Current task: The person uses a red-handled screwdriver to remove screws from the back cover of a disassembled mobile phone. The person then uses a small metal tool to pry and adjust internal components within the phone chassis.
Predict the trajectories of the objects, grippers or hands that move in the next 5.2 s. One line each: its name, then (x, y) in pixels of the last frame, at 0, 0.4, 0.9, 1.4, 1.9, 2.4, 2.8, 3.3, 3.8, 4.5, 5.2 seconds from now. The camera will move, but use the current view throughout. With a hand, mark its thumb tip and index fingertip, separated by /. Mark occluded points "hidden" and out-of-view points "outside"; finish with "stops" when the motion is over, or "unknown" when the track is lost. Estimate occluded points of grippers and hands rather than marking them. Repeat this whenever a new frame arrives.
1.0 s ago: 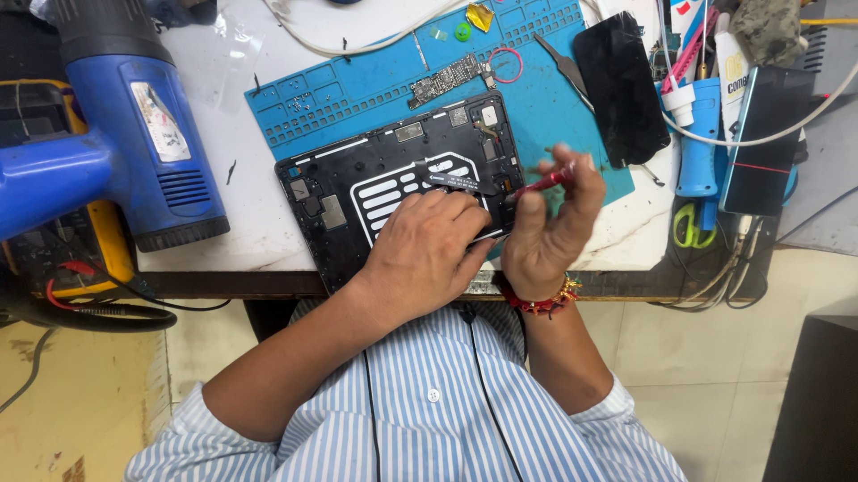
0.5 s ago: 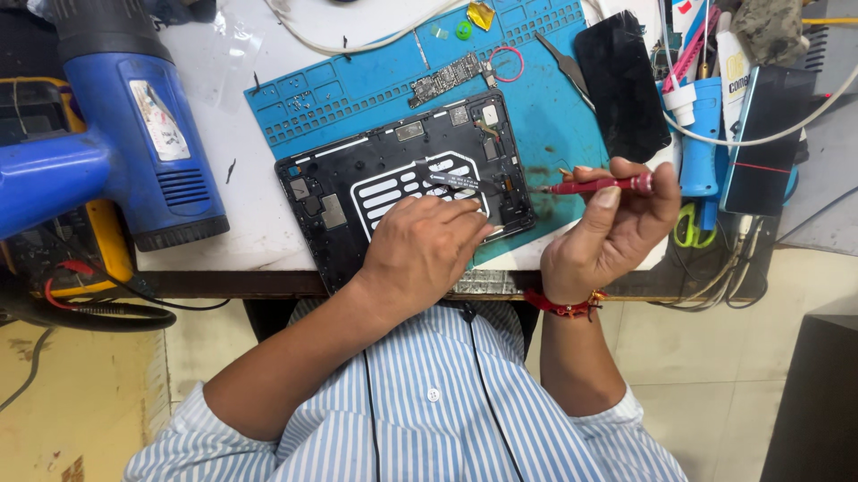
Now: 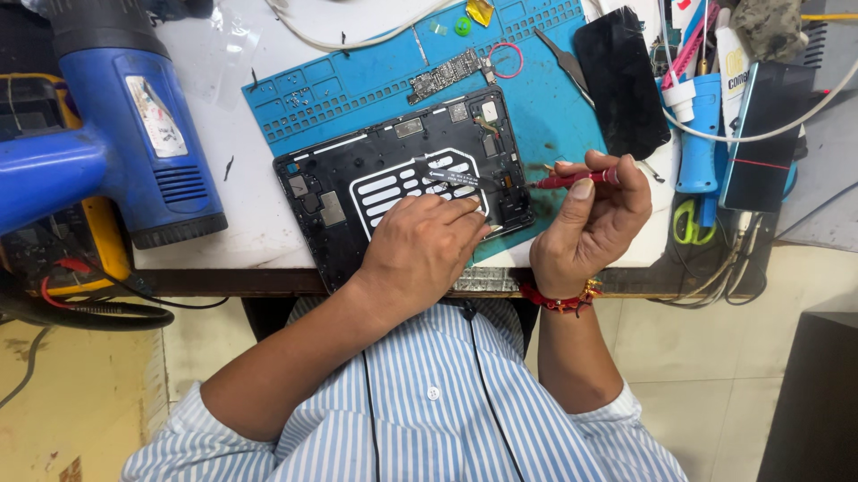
red-handled screwdriver: (574, 179) (550, 185) (544, 178) (547, 179) (552, 179) (553, 173) (581, 190) (571, 185) (573, 185) (556, 190) (561, 182)
left hand: (484, 236)/(476, 219) (483, 235)/(477, 217) (317, 103)/(321, 76) (455, 217)/(456, 197) (482, 247)/(477, 229) (480, 245)/(476, 229) (489, 240)/(478, 215) (483, 242)/(473, 223) (494, 246)/(480, 225) (495, 240)/(499, 202) (484, 233)/(489, 196)
right hand: (583, 187)/(623, 162) (546, 182)/(565, 173) (562, 174)/(574, 157) (570, 182)/(580, 158) (568, 179)/(586, 151) (561, 177)/(584, 150) (591, 194)/(640, 169) (585, 191)/(623, 173) (587, 191)/(627, 175) (567, 199)/(602, 182) (568, 190)/(602, 165)

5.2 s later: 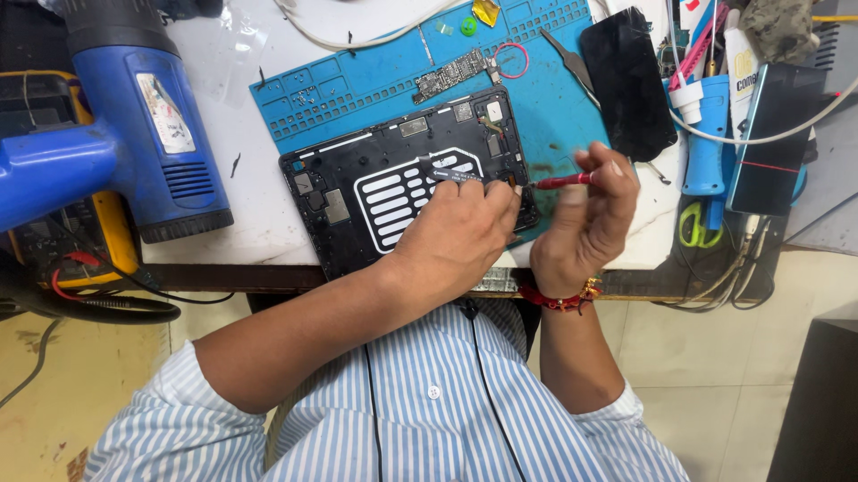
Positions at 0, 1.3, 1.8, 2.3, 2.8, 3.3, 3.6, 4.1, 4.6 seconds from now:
red-handled screwdriver: (566, 181) (588, 178) (596, 178) (594, 177) (590, 176) (573, 178) (582, 178) (602, 180) (606, 193)
left hand: (488, 232)/(494, 195) (509, 244)/(510, 191) (508, 242)/(510, 190) (508, 238)/(514, 186) (507, 238)/(513, 185) (507, 237)/(513, 184) (508, 238)/(513, 184) (511, 241)/(515, 192) (443, 172)/(442, 169)
right hand: (573, 189)/(608, 164) (602, 182)/(645, 167) (612, 178)/(653, 163) (608, 177)/(649, 166) (603, 180)/(643, 168) (597, 180)/(630, 161) (601, 177)/(635, 157) (618, 184)/(668, 173) (621, 197)/(674, 186)

